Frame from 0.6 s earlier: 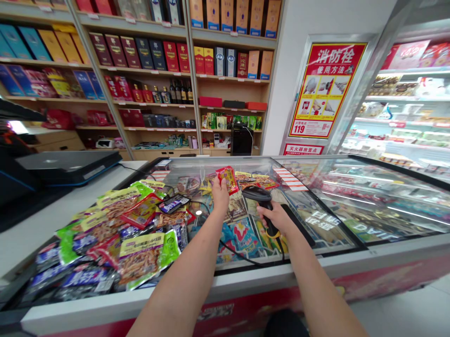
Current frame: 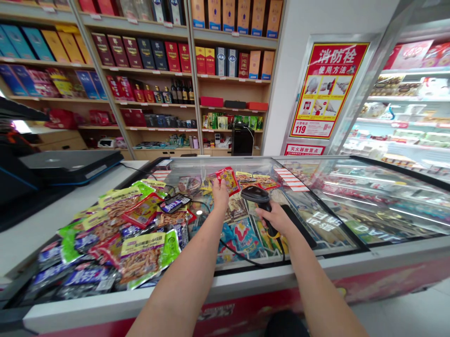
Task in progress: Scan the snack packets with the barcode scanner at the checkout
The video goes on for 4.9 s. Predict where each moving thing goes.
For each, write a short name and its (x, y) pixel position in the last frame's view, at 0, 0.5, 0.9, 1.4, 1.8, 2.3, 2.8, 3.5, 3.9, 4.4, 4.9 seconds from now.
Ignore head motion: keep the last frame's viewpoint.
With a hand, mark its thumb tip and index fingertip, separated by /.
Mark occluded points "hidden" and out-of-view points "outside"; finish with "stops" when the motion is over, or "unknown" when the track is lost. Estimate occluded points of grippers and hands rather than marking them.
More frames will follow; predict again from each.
black handheld barcode scanner: (259, 199) (255, 196) (256, 197) (256, 193) (211, 200) (191, 200) (269, 180) (300, 182) (299, 182) (269, 211) (264, 204)
red snack packet: (227, 181) (227, 181) (228, 181) (218, 185) (156, 195) (158, 206) stops
yellow-topped purple snack packet: hidden hidden hidden hidden hidden hidden hidden hidden (267, 176) (220, 191) (227, 189)
right hand: (253, 210)/(261, 212) (249, 209)/(255, 209) (250, 209)/(256, 209) (249, 202)/(256, 207) (208, 213)/(215, 209) (182, 214)/(191, 210) (260, 184)/(262, 190) (291, 184)/(292, 190) (290, 184)/(291, 189) (258, 221)/(264, 226) (253, 213)/(256, 211)

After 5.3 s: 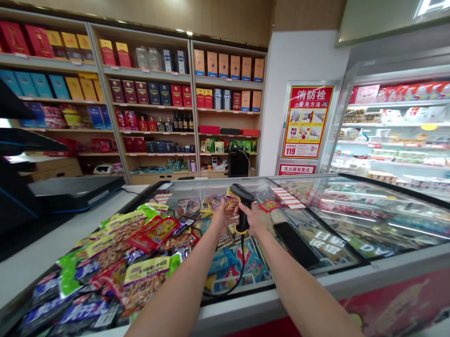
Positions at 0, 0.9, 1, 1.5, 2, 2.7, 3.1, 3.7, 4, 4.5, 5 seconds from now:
black handheld barcode scanner: (243, 199) (254, 213) (253, 213) (254, 215) (252, 215) (243, 214) (243, 214) (244, 214) (243, 213) (255, 199) (265, 201)
yellow-topped purple snack packet: (231, 201) (223, 198) (223, 198) (223, 197) (222, 197) (217, 200) (216, 199) (217, 199) (218, 198) (237, 205) (241, 207)
left hand: (232, 199)/(236, 205) (224, 200)/(220, 202) (224, 200)/(220, 201) (224, 199)/(221, 200) (223, 199)/(220, 200) (218, 201)/(215, 203) (217, 202)/(215, 203) (218, 201)/(214, 203) (218, 201)/(213, 204) (242, 210)/(237, 204) (245, 213)/(243, 208)
right hand: (238, 204)/(240, 209) (246, 223)/(251, 227) (247, 222)/(251, 226) (246, 225)/(251, 227) (244, 226)/(249, 229) (237, 220)/(242, 224) (236, 221)/(242, 226) (237, 223)/(243, 226) (237, 224)/(241, 226) (241, 212)/(251, 208) (250, 210)/(256, 207)

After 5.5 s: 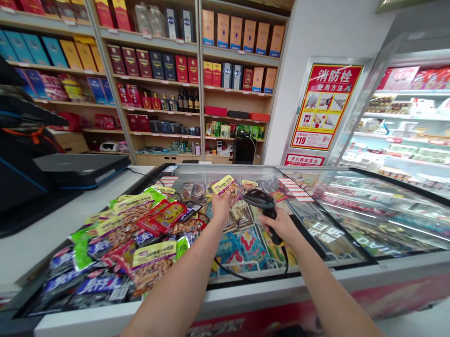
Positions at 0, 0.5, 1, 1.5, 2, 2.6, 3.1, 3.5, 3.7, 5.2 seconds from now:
black handheld barcode scanner: (263, 204) (261, 204) (260, 204) (258, 204) (255, 202) (252, 198) (252, 200) (252, 201) (251, 202) (288, 191)
yellow-topped purple snack packet: (227, 190) (228, 188) (229, 187) (228, 189) (224, 188) (225, 184) (225, 185) (227, 186) (228, 184) (242, 198)
left hand: (232, 190)/(226, 187) (231, 192)/(226, 188) (231, 191)/(227, 188) (230, 190)/(225, 188) (227, 187)/(224, 187) (226, 187)/(221, 188) (224, 190)/(221, 188) (226, 191)/(223, 187) (226, 192)/(223, 188) (240, 203)/(237, 198)

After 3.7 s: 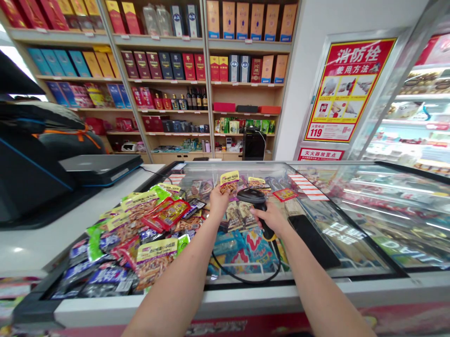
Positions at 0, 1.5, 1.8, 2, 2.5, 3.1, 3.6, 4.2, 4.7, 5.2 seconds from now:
black handheld barcode scanner: (255, 200) (296, 189) (307, 193) (303, 193) (301, 193) (302, 193) (256, 198) (251, 203) (252, 203) (233, 198)
yellow-topped purple snack packet: (229, 183) (246, 197) (252, 203) stops
yellow-topped purple snack packet: hidden (266, 190) (268, 194) (269, 197) (272, 203) (279, 195) (217, 186) (219, 184) (220, 185) (196, 186)
left hand: (230, 189)/(228, 185) (245, 200)/(242, 196) (263, 196)/(259, 188) (267, 197)/(265, 195) (274, 209)/(260, 200) (279, 204)/(267, 191) (218, 188)/(217, 185) (219, 186)/(217, 184) (219, 188)/(218, 184) (195, 188)/(189, 181)
right hand: (248, 210)/(255, 214) (289, 191)/(290, 197) (298, 194)/(296, 199) (297, 195)/(293, 197) (293, 197)/(291, 197) (294, 197)/(292, 198) (248, 209)/(256, 209) (243, 216)/(249, 216) (244, 215)/(251, 218) (227, 211)/(235, 211)

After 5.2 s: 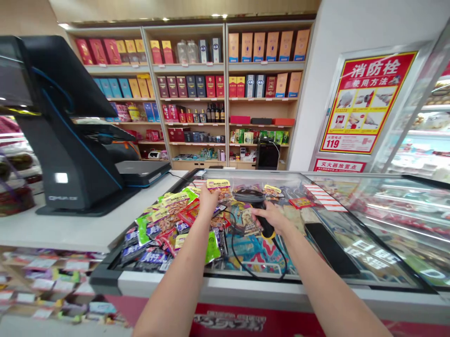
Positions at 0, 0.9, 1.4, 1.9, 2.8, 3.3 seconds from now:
black handheld barcode scanner: (254, 200) (251, 197) (305, 195) (302, 199) (289, 206) (291, 204)
yellow-topped purple snack packet: (271, 205) (271, 205) (270, 207) (269, 192) (267, 189) (266, 188)
yellow-topped purple snack packet: (219, 189) (195, 192) stops
left hand: (218, 191)/(213, 185) (231, 197)/(231, 190) (268, 216)/(263, 201) (267, 195)/(259, 194) unknown
right hand: (249, 211)/(255, 212) (245, 206)/(248, 207) (296, 198)/(297, 201) (295, 204)/(292, 204) (281, 211)/(286, 218) (282, 209)/(288, 217)

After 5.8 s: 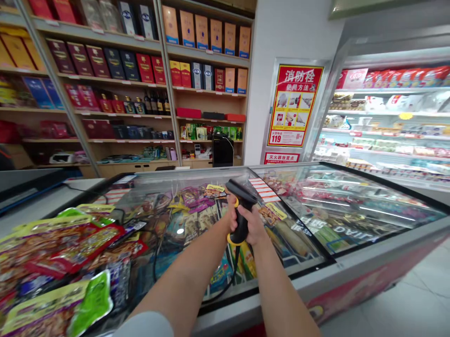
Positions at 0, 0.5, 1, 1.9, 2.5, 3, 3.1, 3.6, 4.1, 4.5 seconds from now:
black handheld barcode scanner: (242, 199) (240, 199) (210, 216) (216, 217) stops
red snack packet: hidden (221, 197) (209, 199) (184, 201) (187, 201) (183, 203) (183, 202) (189, 201) (189, 202) (184, 201)
right hand: (237, 206)/(233, 202) (234, 206)/(232, 204) (198, 231)/(209, 230) (207, 229)/(216, 228) (208, 230)/(216, 230) unknown

